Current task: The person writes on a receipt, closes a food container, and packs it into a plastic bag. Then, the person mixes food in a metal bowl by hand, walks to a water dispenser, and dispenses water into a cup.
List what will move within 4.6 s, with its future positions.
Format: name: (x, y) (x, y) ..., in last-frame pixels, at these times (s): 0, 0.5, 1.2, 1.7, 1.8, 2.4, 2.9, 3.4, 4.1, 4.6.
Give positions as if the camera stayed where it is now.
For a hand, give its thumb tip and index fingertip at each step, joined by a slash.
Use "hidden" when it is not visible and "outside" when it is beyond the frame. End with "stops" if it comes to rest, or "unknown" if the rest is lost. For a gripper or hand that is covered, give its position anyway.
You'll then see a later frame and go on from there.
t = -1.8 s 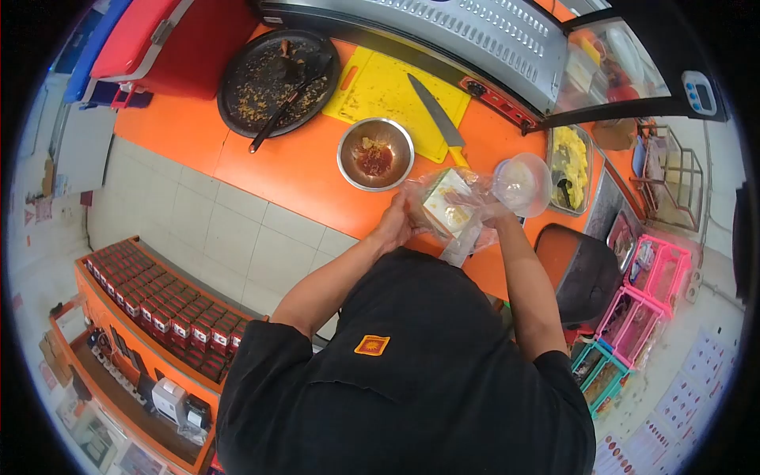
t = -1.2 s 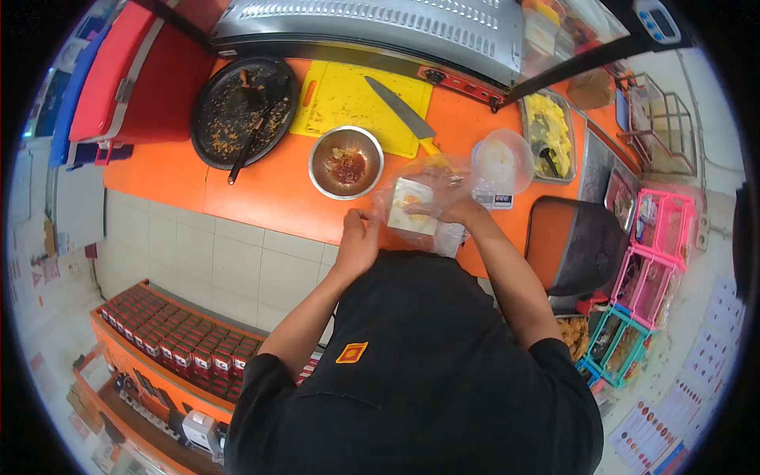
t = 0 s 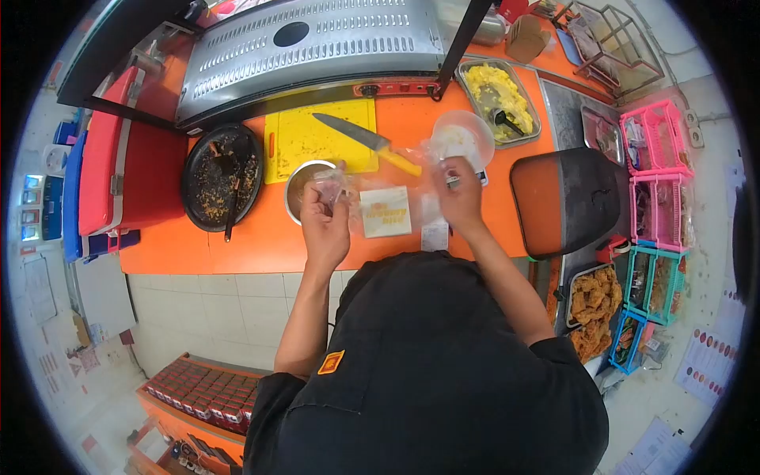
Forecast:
white and yellow food box: (386, 211) (395, 191) (386, 187) (389, 191) (387, 190) (368, 196) (375, 200) (378, 207) (386, 208) (386, 211)
clear plastic bag: (387, 194) (400, 178) (392, 178) (394, 180) (392, 179) (376, 188) (383, 200) (386, 208) (390, 211) (390, 214)
white paper receipt: (435, 224) (435, 222) (437, 226) (436, 223) (439, 227) (381, 202) (391, 201) (390, 212) (392, 216) (396, 219)
left hand: (345, 195)/(338, 179) (354, 206)/(356, 182) (363, 222)/(362, 193) (364, 226)/(363, 194) (365, 227)/(363, 195) (357, 219)/(339, 191) (369, 218)/(356, 189) stops
right hand: (430, 177)/(436, 173) (436, 224)/(450, 213) (481, 177)/(493, 179) (441, 218)/(451, 217) (444, 218)/(448, 216) (392, 202)/(394, 197) (381, 188)/(382, 171) (394, 201)/(394, 176) (399, 206)/(404, 183) (402, 210)/(400, 193)

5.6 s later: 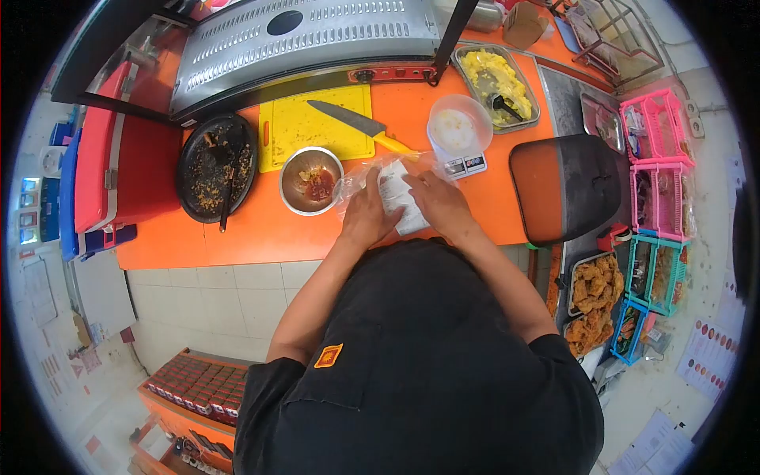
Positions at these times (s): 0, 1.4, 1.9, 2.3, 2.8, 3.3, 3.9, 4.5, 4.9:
white and yellow food box: (398, 195) (397, 197) (395, 192) (393, 199) (386, 199) (388, 201) (392, 204) (387, 210) (387, 214)
clear plastic bag: (394, 192) (395, 197) (398, 195) (386, 194) (384, 199) (383, 188) (387, 193) (396, 207) (398, 211)
white paper receipt: (401, 198) (409, 199) (405, 193) (404, 204) (393, 202) (389, 205) (394, 205) (393, 224) (398, 225)
left hand: (400, 208)/(376, 166) (399, 213)/(399, 177) (397, 210)/(398, 178) (395, 211)/(393, 184) (376, 228)/(346, 175) (368, 168)/(364, 156) (387, 205)/(365, 178) (353, 183)/(357, 186) (347, 197)/(365, 194)
right hand: (414, 197)/(409, 180) (430, 185)/(433, 189) (433, 199)/(444, 168) (409, 194)/(405, 175) (408, 191)/(405, 173) (400, 196)/(402, 190) (417, 203)/(419, 181) (410, 217)/(403, 203) (419, 218)/(404, 183)

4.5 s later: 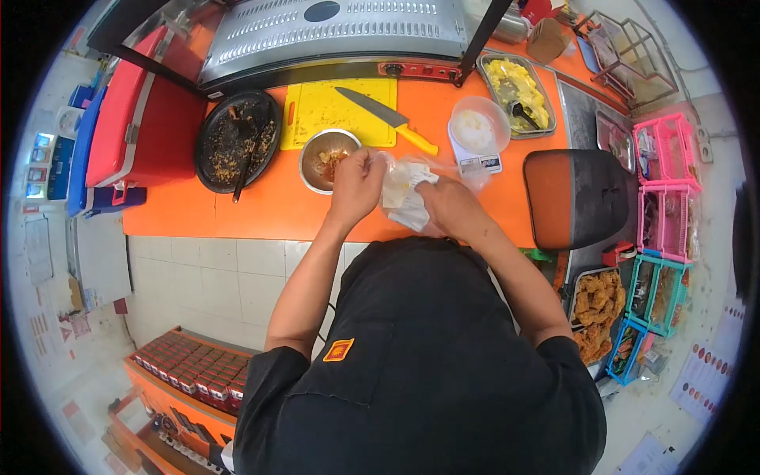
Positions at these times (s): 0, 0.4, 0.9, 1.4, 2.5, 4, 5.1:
clear plastic bag: (416, 188) (416, 193) (407, 202) (408, 206) (406, 202) (423, 185) (423, 195)
white paper receipt: (410, 205) (413, 210) (404, 214) (402, 229) hidden (406, 199) (410, 197)
left hand: (377, 158)/(380, 162) (369, 172)/(387, 172) (371, 192)/(358, 152) (372, 195)/(364, 168) (372, 192)/(369, 165) (398, 163)/(392, 138) (414, 187)/(411, 148)
right hand: (428, 200)/(422, 187) (434, 206)/(424, 169) (415, 210)/(395, 195) (409, 237)/(401, 228) (399, 204)/(384, 189) (414, 209)/(413, 187) (410, 221)/(411, 194)

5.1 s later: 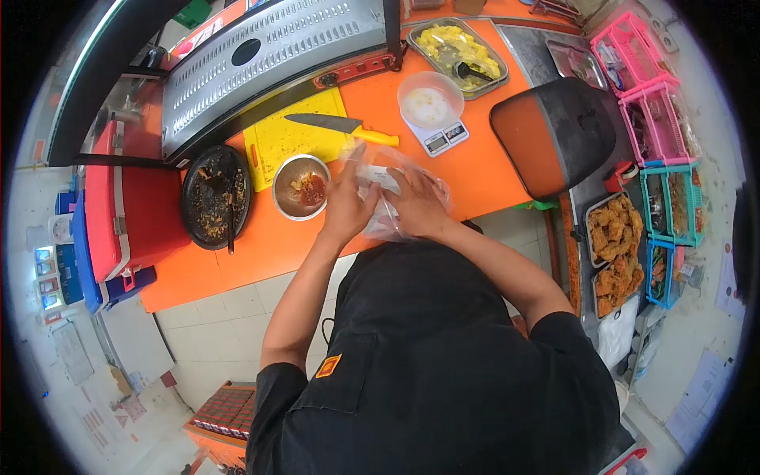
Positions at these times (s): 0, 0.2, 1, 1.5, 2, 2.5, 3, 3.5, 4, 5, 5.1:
clear plastic bag: (391, 190) (391, 193) (378, 188) (373, 182) (383, 188) (382, 193) (383, 186) (384, 186) (381, 187) stops
left hand: (375, 186)/(359, 151) (377, 200)/(380, 155) (378, 217)/(389, 173) (359, 200)/(360, 155) (373, 213)/(370, 159) (368, 216)/(342, 167) (359, 196)/(337, 154) (366, 202)/(346, 158) (378, 212)/(375, 155) (374, 199)/(377, 154) (372, 200)/(361, 148)
right hand: (390, 218)/(382, 192) (391, 217)/(382, 195) (410, 186)/(411, 177) (387, 204)/(375, 175) (408, 194)/(402, 167) (394, 194)/(390, 183) (386, 190)/(377, 170) (387, 190)/(374, 175) (411, 170)/(420, 159) (390, 200)/(384, 175) (392, 201)/(387, 179)

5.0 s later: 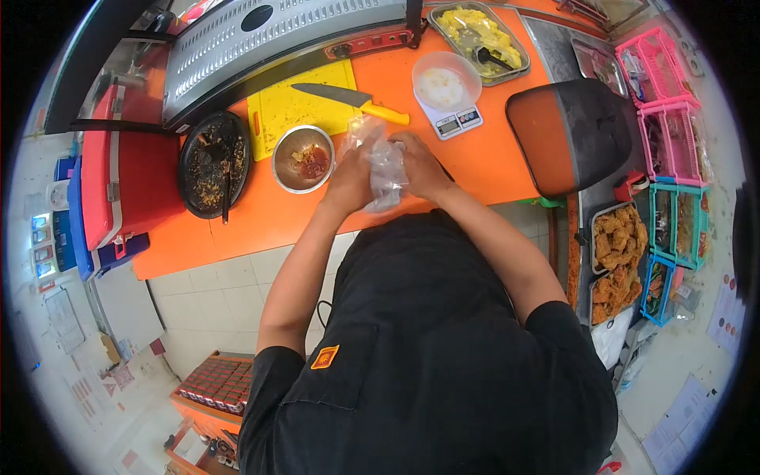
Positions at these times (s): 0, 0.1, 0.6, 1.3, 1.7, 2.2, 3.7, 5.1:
clear plastic bag: (379, 165) (380, 167) (367, 166) (386, 160) (381, 151) (383, 142) (386, 159) (372, 142)
white paper receipt: (386, 178) (384, 180) (380, 179) (379, 184) (375, 181) (383, 175) (396, 166) hidden
left hand: (378, 178)/(386, 131) (375, 179)/(369, 123) (341, 187)/(317, 121) (389, 153)/(377, 144) (364, 183)/(348, 131) (378, 184)/(360, 131) (409, 171)/(374, 139) (399, 171)/(362, 130)
right hand: (395, 180)/(391, 153) (396, 181)/(393, 158) (395, 178)/(394, 161) (379, 179)/(383, 145) (366, 159)/(375, 136) (376, 154)/(378, 134) (411, 167)/(403, 152) (351, 131)/(350, 133)

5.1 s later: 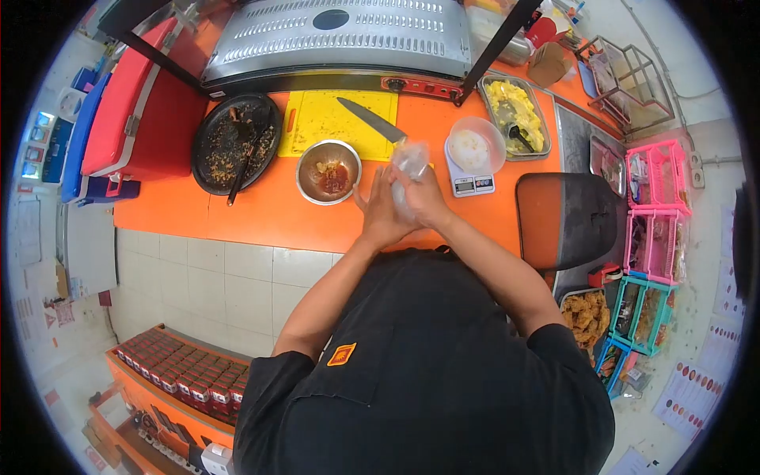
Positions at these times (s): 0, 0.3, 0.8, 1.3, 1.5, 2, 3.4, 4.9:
white and yellow food box: (404, 202) (409, 195) (418, 194) (421, 203) (422, 206) (455, 193) (518, 280) (560, 257)
clear plastic bag: (407, 182) (415, 178) (426, 183) (412, 167) (424, 175) (447, 167) (530, 244) (579, 238)
white paper receipt: hidden hidden (419, 197) (430, 201) (435, 203) (447, 207) (520, 283) hidden
left hand: (419, 214)/(401, 168) (420, 200)/(405, 167) (435, 213)/(403, 165) (429, 200)/(426, 181) (422, 179)/(419, 168) (431, 141)/(430, 146) (533, 211)/(529, 212) (587, 237)/(603, 222)
right hand: (394, 166)/(391, 167) (406, 169)/(403, 163) (425, 159)/(423, 162) (404, 157)/(404, 147) (428, 168)/(436, 137) (451, 221)/(474, 224) (498, 301)/(556, 287) (542, 292)/(558, 234)

